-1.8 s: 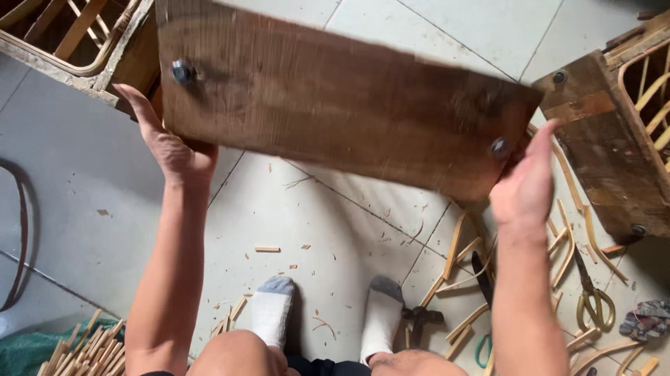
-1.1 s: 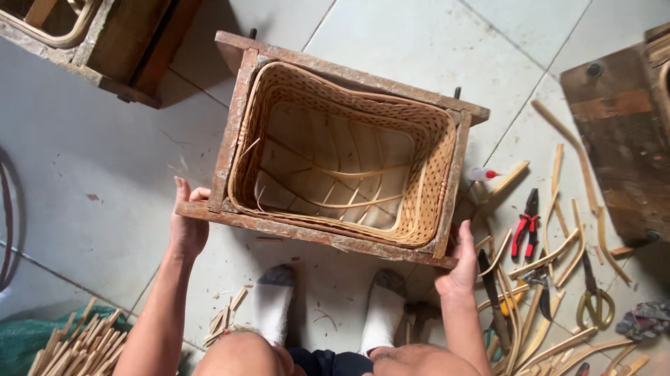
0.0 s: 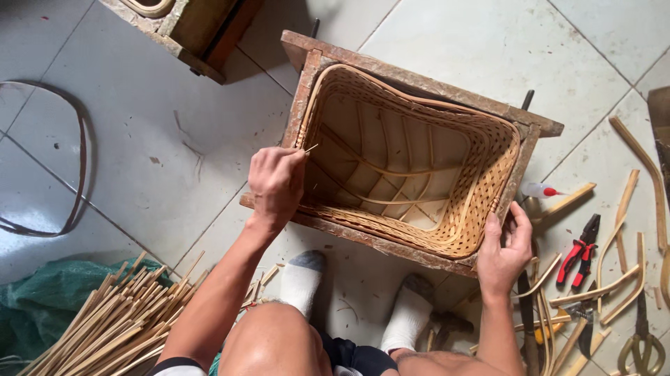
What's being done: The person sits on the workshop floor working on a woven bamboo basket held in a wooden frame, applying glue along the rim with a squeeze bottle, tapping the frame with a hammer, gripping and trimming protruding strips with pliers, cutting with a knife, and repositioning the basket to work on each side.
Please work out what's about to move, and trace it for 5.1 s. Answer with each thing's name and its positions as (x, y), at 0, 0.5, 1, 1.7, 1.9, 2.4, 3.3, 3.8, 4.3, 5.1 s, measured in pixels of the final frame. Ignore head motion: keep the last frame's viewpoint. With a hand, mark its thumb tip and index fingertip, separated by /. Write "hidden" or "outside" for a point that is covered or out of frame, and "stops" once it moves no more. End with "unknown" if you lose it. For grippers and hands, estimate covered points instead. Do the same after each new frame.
woven bamboo basket in wooden frame: (403, 159) (403, 159) (395, 154) (353, 157) (366, 155) (386, 158) (399, 159) (403, 158) (397, 158) (397, 156)
knife with long wooden handle: (528, 324) (528, 324) (528, 324) (528, 324) (528, 324) (559, 349) (576, 312) (539, 315) (655, 366) (604, 345)
left hand: (301, 157)/(298, 155) (324, 229)/(314, 192) (276, 197)/(275, 187) (357, 254)/(359, 232) (378, 260)/(375, 238) (434, 256)/(421, 247) (432, 249)/(415, 244) (435, 259)/(421, 237) (409, 251)/(423, 236) (410, 251)/(425, 236)
right hand: (494, 218)/(511, 204) (498, 218)/(509, 207) (507, 223)/(516, 212) (482, 327)/(491, 316) (513, 332)/(524, 326) (539, 350)/(547, 349) (507, 294)/(495, 267) (502, 299)/(485, 262) (571, 338)/(543, 292) (554, 307)/(532, 274)

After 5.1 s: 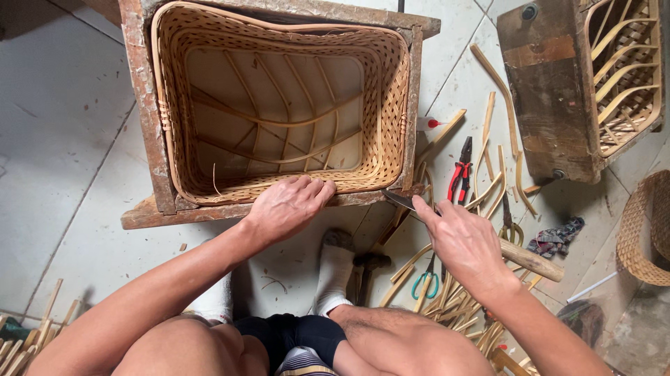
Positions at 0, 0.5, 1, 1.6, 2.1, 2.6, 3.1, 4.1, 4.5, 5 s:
woven bamboo basket in wooden frame: (281, 107) (287, 102) (287, 99) (286, 93) (257, 84) (245, 84) (229, 83) (222, 92) (215, 88) (245, 90)
knife with long wooden handle: (473, 236) (458, 236) (452, 249) outside outside outside (114, 111) outside outside outside
left hand: (313, 203)/(324, 184) (315, 201)/(323, 185) (321, 200)/(331, 178) (174, 189)/(161, 158) (201, 185)/(165, 133) (200, 187)/(160, 134) (203, 178)/(152, 122) (204, 161)/(172, 113) (202, 161)/(169, 113) (211, 122)/(142, 86)
right hand: (438, 218)/(419, 194) (436, 222)/(415, 194) (456, 235)/(445, 197) (268, 246)/(252, 208) (252, 228)/(255, 205) (256, 252)/(244, 214) (273, 119)/(244, 99) outside outside outside

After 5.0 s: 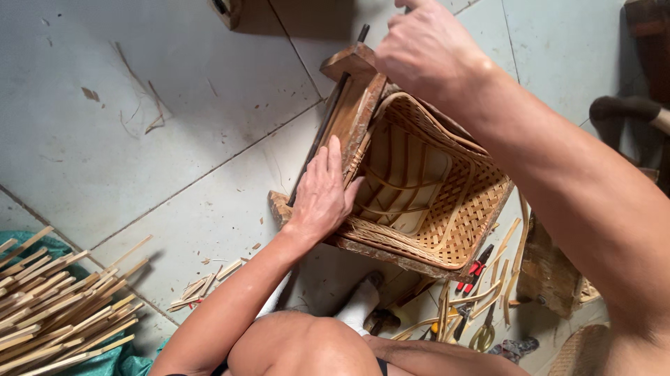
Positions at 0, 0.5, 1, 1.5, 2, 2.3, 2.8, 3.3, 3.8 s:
knife with long wooden handle: (403, 21) (405, 63) (515, 121) (512, 90) (536, 101) (494, 65) (423, 67) (517, 160) (505, 117)
left hand: (359, 180)/(330, 135) (345, 181)/(327, 139) (379, 142)/(343, 95) (362, 134)/(345, 90) (361, 133)/(347, 93) (366, 135)/(349, 89) (363, 138)/(348, 89) (401, 130)/(434, 76) (417, 150)/(408, 104)
right hand: (392, 59)/(417, 70) (424, 29)/(439, 44) (467, 108)/(455, 99) (454, 96)/(449, 96) (466, 91)/(452, 91) (432, 100)/(433, 89) (441, 58)/(450, 70) (481, 149)/(478, 154) (462, 126)/(462, 130)

